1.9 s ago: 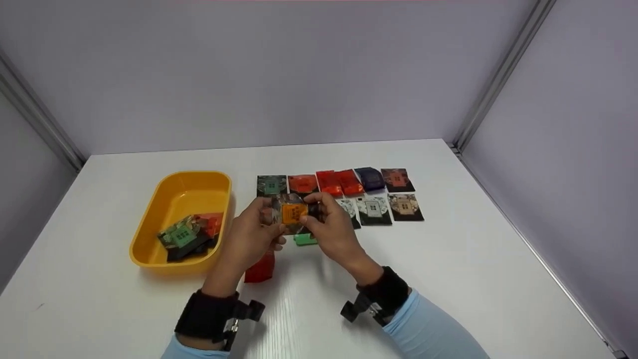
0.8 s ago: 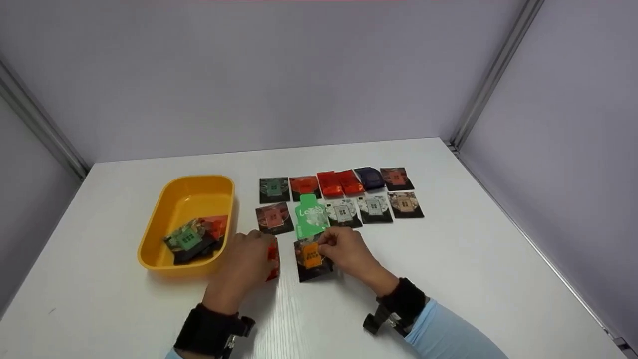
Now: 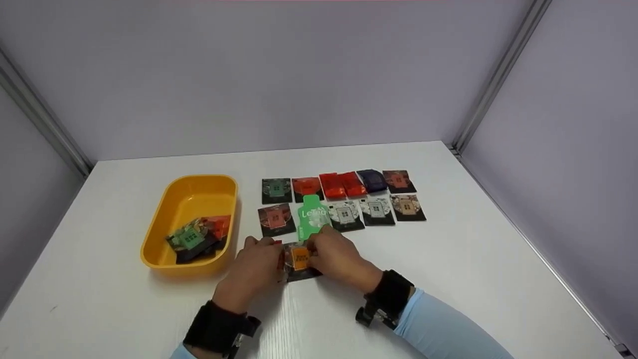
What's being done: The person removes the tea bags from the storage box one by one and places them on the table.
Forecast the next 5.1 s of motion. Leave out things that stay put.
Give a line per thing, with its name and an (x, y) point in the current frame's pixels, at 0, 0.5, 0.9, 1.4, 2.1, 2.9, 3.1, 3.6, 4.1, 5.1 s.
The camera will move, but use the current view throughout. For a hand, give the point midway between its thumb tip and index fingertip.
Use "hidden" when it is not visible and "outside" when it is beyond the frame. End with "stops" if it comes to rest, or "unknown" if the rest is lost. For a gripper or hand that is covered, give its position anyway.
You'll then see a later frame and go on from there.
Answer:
dark tea bag with green label: (188, 237) (188, 237) (195, 241) (207, 233) (215, 202) (297, 231) (297, 234) (306, 241) (309, 229) (307, 209)
left hand: (278, 266) (246, 215) (202, 228) (199, 245) (201, 211) (295, 230) (294, 230) (301, 235) (294, 229) (290, 220)
right hand: (307, 256) (305, 224) (303, 223) (302, 227) (299, 230) (299, 240) (303, 240) (303, 233) (309, 224) (313, 205)

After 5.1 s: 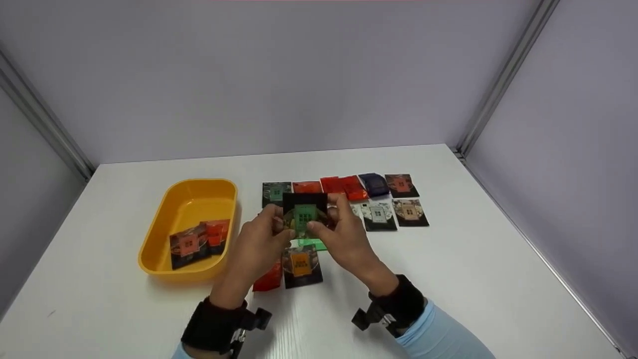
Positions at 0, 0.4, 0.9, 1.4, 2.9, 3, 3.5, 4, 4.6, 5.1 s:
dark tea bag with green label: (305, 216) (303, 216) (304, 218) (316, 222) (338, 266) (336, 267) (337, 268) (353, 286) (323, 243) (342, 270)
left hand: (288, 226) (287, 225) (290, 222) (291, 231) (313, 281) (313, 282) (314, 283) (316, 279) (319, 234) (314, 273)
right hand: (312, 212) (316, 207) (314, 211) (325, 209) (337, 256) (336, 259) (337, 257) (348, 268) (333, 242) (351, 251)

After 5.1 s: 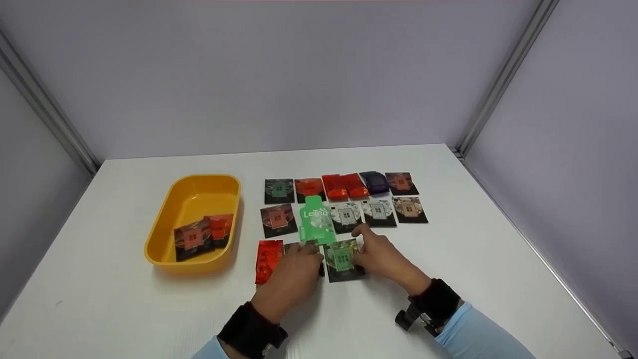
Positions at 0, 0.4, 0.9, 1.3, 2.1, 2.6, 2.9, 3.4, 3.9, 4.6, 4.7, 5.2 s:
dark tea bag with pink label: (193, 239) (193, 239) (193, 239) (199, 229) (209, 207) (297, 235) (311, 226) (319, 226) (360, 225) (376, 249) stops
left hand: (315, 266) (314, 276) (213, 217) unknown
right hand: (351, 246) (352, 251) (327, 236) (308, 241) (313, 240) (307, 232) (318, 217) (319, 228) (358, 228) (376, 247) stops

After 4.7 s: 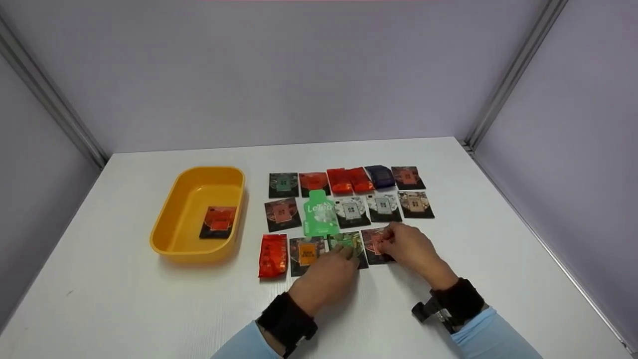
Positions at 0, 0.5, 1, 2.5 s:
dark tea bag with bright red label: (218, 221) (218, 221) (218, 221) (287, 204)
right hand: (380, 243) (382, 242) (349, 224) (323, 221)

